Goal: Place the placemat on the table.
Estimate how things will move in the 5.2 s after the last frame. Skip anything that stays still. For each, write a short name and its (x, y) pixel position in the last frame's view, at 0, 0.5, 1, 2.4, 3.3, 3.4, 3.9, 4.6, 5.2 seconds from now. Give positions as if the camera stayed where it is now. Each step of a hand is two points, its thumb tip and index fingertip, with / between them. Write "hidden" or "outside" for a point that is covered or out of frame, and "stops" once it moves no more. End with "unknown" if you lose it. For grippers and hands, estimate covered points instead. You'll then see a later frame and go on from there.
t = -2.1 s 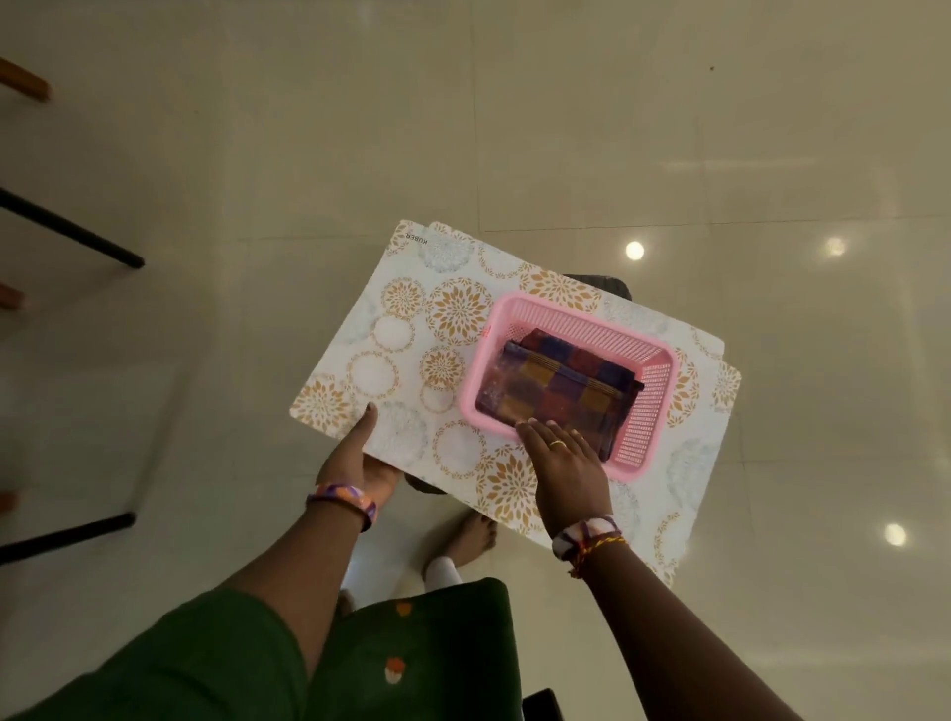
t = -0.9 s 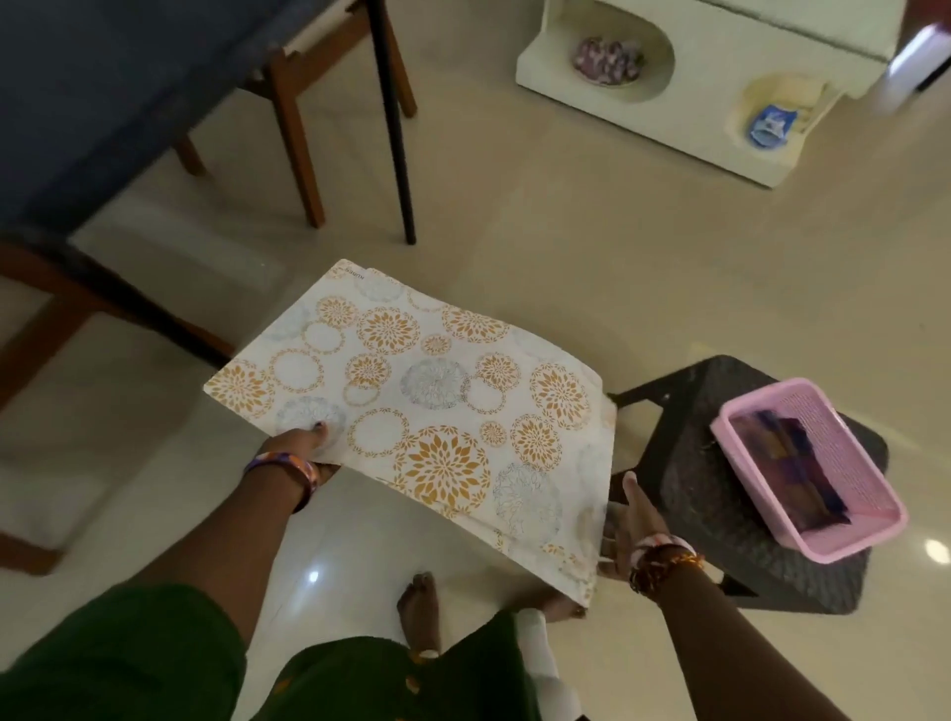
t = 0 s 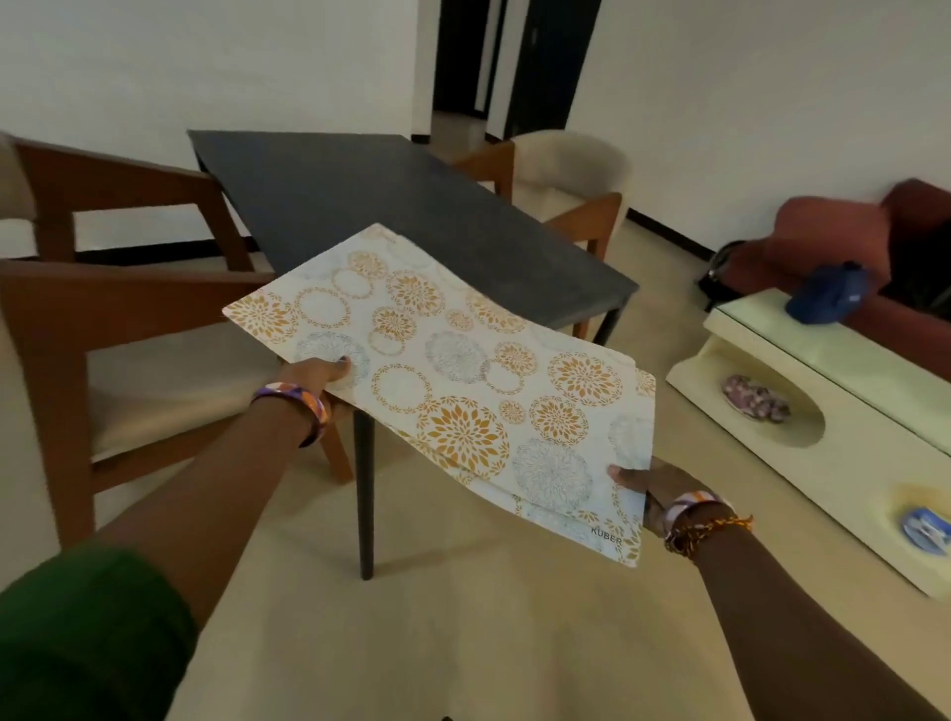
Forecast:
white floral placemat: (453, 384) (429, 301) (414, 289) (425, 239) (441, 209) (442, 209) (443, 208) (443, 207) (451, 203)
white floral placemat: (455, 391) (442, 289) (433, 277) (439, 271) (417, 236) stops
left hand: (352, 362)/(346, 358) (422, 315)/(425, 309) (404, 291)/(379, 299) (431, 235)/(388, 253) (477, 234)/(447, 222) (474, 234)/(445, 221) (476, 230)/(443, 219) (479, 230)/(447, 218) (476, 230)/(432, 221)
right hand: (595, 473)/(599, 459) (531, 320)/(530, 327) (530, 275)/(532, 283) (505, 252)/(491, 232) (516, 217)/(518, 210) (518, 216)/(520, 210) (520, 216)/(518, 214) (521, 216)/(519, 214) (518, 209)/(515, 203)

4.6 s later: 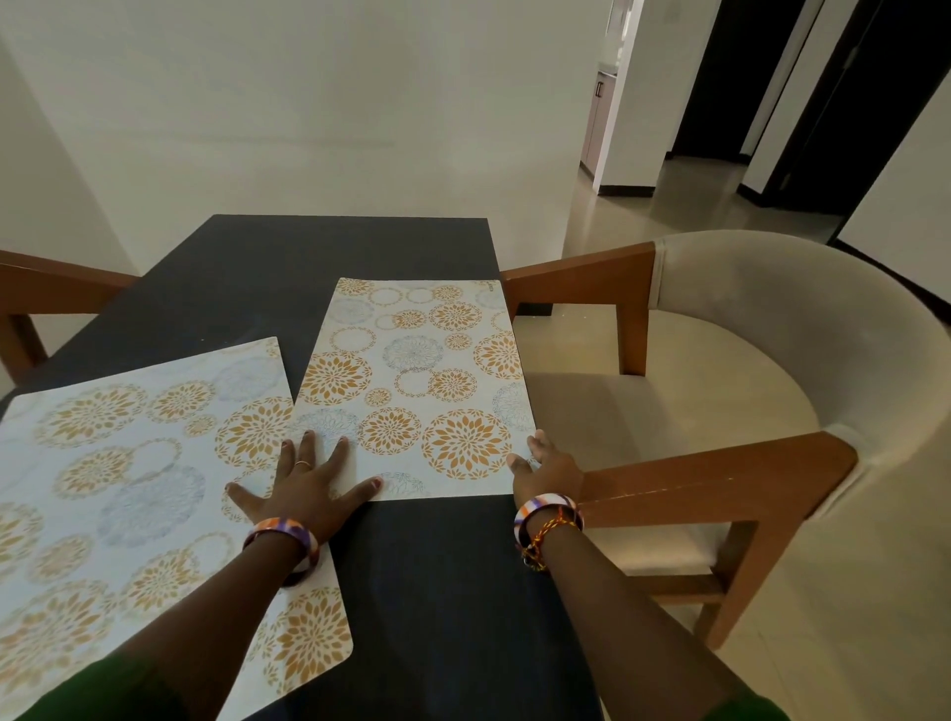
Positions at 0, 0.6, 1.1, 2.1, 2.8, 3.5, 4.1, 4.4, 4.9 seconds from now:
white floral placemat: (141, 510) (131, 531) (37, 542) (174, 409) (193, 404) (173, 364) stops
left hand: (380, 477)/(342, 429) (311, 511)/(210, 476) (60, 628)/outside outside (9, 477)/outside (190, 590)/(199, 518) (554, 699)/(492, 593) (649, 610)/(590, 539) (838, 424)/(796, 424)
right hand: (515, 454)/(531, 435) (488, 450)/(503, 425) (29, 699)/(81, 573) (116, 513)/(173, 420) (126, 499)/(174, 417) (214, 597)/(231, 528) outside/(582, 700) (711, 681)/(675, 596) (851, 389)/(800, 385)

